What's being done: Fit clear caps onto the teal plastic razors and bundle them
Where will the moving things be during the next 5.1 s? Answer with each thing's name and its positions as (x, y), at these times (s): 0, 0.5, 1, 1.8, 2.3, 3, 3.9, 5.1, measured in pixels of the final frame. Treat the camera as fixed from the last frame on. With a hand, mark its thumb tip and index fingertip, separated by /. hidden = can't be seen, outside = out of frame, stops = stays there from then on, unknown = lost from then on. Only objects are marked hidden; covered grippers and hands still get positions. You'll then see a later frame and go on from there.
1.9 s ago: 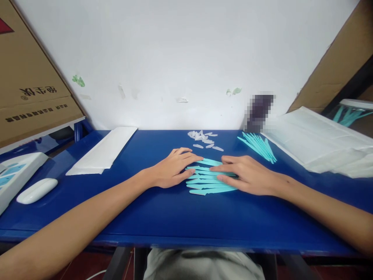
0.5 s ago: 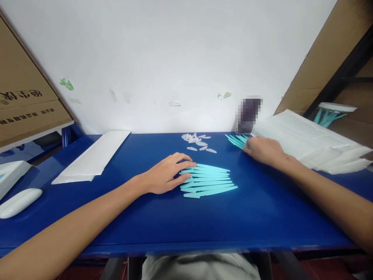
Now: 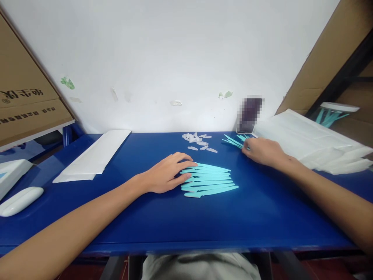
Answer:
teal plastic razor: (236, 145) (233, 157) (202, 155) (210, 150) (208, 155) (206, 162) (226, 148) (232, 145)
teal plastic razor: (212, 167) (212, 167) (212, 167) (212, 167) (204, 162) (203, 163) (228, 149) (238, 146)
clear plastic cap: (193, 148) (193, 148) (193, 148) (183, 151) (173, 138) (177, 142) (183, 143) (200, 149)
left hand: (191, 175)/(199, 167) (180, 152)/(185, 151) (178, 139)/(179, 143) (180, 150)/(182, 153) (172, 139)/(174, 137) (176, 143)/(176, 144) (185, 145)/(186, 142) (199, 153)/(198, 153)
right hand: (243, 148)/(247, 152) (244, 164)/(250, 165) (209, 158)/(210, 162) (217, 152)/(216, 155) (210, 161)/(208, 164) (213, 167)/(216, 166) (225, 149)/(236, 151) (229, 144)/(238, 147)

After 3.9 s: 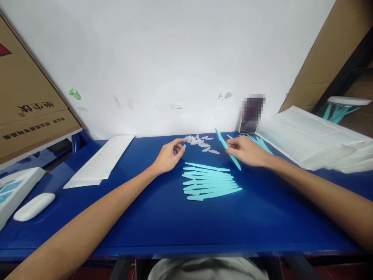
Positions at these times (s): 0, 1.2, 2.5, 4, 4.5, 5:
teal plastic razor: (228, 149) (234, 146) (227, 146) (204, 157) (174, 145) (170, 144)
teal plastic razor: (228, 151) (236, 148) (227, 148) (204, 158) (175, 150) (171, 147)
pair of teal plastic razors: (207, 168) (207, 168) (207, 168) (207, 168) (206, 167) (219, 161)
clear plastic cap: (184, 146) (200, 151) (193, 157) (194, 159) (163, 150) (160, 148)
left hand: (186, 148)/(188, 144) (201, 155)/(200, 155) (192, 157)/(195, 157) (191, 159)/(193, 158) (162, 151)/(163, 150) (158, 149)/(160, 148)
right hand: (227, 150)/(238, 152) (231, 145)/(240, 148) (226, 151)/(227, 154) (208, 154)/(206, 154) (210, 166)/(208, 165) (225, 159)/(227, 162)

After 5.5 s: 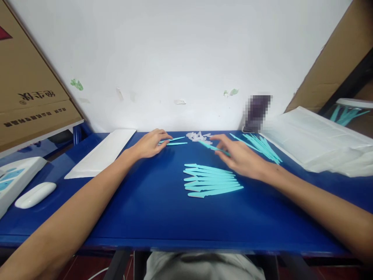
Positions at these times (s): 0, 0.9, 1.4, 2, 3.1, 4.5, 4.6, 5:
pair of teal plastic razors: (217, 149) (229, 159) (240, 133) (220, 150) (221, 145) (218, 144) (217, 146) (214, 150)
pair of clear plastic caps: hidden hidden (211, 149) (196, 159) (191, 155) (203, 151) (202, 152) (199, 155)
left hand: (169, 142)/(173, 140) (202, 149)/(205, 147) (208, 149)/(208, 150) (193, 162)/(193, 161) (192, 155)/(183, 158) (201, 153)/(202, 154) (201, 155)/(201, 155) (199, 158)/(199, 153)
right hand: (216, 153)/(210, 145) (230, 160)/(239, 165) (236, 135)/(238, 139) (218, 151)/(214, 152) (219, 148)/(224, 156) (204, 151)/(206, 156) (204, 153)/(204, 156) (204, 152)/(207, 161)

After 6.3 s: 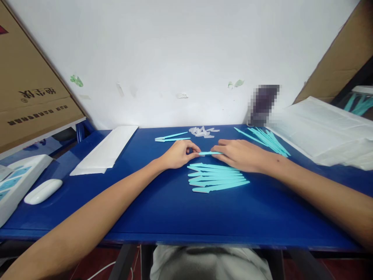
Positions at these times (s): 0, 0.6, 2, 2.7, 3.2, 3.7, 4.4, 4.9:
pair of teal plastic razors: (213, 153) (212, 153) (213, 155) (208, 154) (181, 146) (178, 142) (179, 142) (169, 143)
pair of teal plastic razors: (214, 169) (214, 169) (214, 169) (214, 169) (214, 169) (212, 168) (227, 165) (238, 134)
pair of clear plastic caps: (201, 154) (201, 154) (202, 155) (203, 154) (168, 146) hidden hidden (162, 144)
left hand: (200, 154)/(201, 155) (200, 155)/(201, 154) (200, 155)/(202, 154) (200, 155)/(202, 155) (166, 148)/(167, 146) (171, 142)/(170, 138) (173, 142)/(173, 142) (203, 137)/(206, 132)
right hand: (213, 155)/(214, 155) (215, 154)/(223, 156) (220, 155)/(211, 155) (208, 157)/(205, 155) (220, 144)/(224, 144) (215, 169)/(216, 168) (227, 169)/(238, 168) (237, 136)/(242, 138)

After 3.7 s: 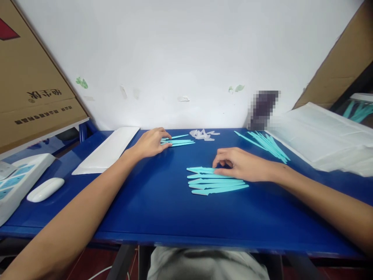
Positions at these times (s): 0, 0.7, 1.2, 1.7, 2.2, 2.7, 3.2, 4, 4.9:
pair of teal plastic razors: (212, 171) (227, 168) (238, 138) (232, 138) (231, 133) (246, 124) (230, 138) (216, 156) (209, 159)
pair of clear plastic caps: hidden hidden hidden (204, 147) (204, 150) (210, 153) (191, 153) (195, 157) (200, 160)
left hand: (172, 144)/(171, 140) (174, 144)/(174, 144) (204, 139)/(207, 135) (205, 151)/(204, 149) (198, 151)/(205, 151) (209, 153)/(212, 156) (191, 152)/(192, 154) (196, 159)/(199, 154) (200, 163)/(202, 159)
right hand: (215, 172)/(215, 171) (227, 172)/(237, 172) (237, 140)/(242, 142) (232, 140)/(237, 144) (232, 138)/(233, 142) (235, 133)/(238, 135) (224, 145)/(227, 149) (220, 157)/(214, 157) (214, 161)/(209, 156)

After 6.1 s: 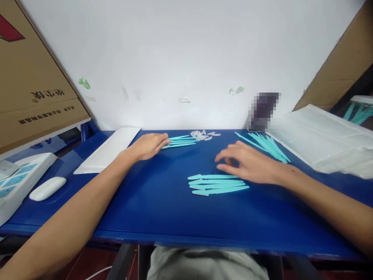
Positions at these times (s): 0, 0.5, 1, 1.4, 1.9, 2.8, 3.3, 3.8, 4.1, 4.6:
pair of teal plastic razors: (215, 180) (213, 180) (216, 172) (221, 151) (236, 128) (223, 144) (224, 143) (223, 147) (227, 156) (226, 161)
pair of clear plastic caps: (165, 147) (167, 155) stops
clear plastic cap: hidden hidden hidden hidden hidden (197, 167) (206, 176) (207, 174) (207, 171) (207, 168)
left hand: (171, 142)/(164, 147) (167, 137)/(163, 142) (174, 140)/(169, 149) (194, 140)/(195, 139) (205, 142)/(201, 144) (195, 164)/(203, 165) (204, 176)/(203, 177) (204, 172)/(204, 174) (203, 170)/(204, 173) (202, 168)/(204, 169)
right hand: (218, 167)/(215, 163) (216, 183)/(211, 182) (220, 173)/(220, 173) (226, 151)/(228, 153) (238, 132)/(233, 131) (222, 147)/(216, 151) (223, 145)/(224, 149) (224, 148)/(223, 150) (230, 159)/(227, 161) (228, 164)/(221, 163)

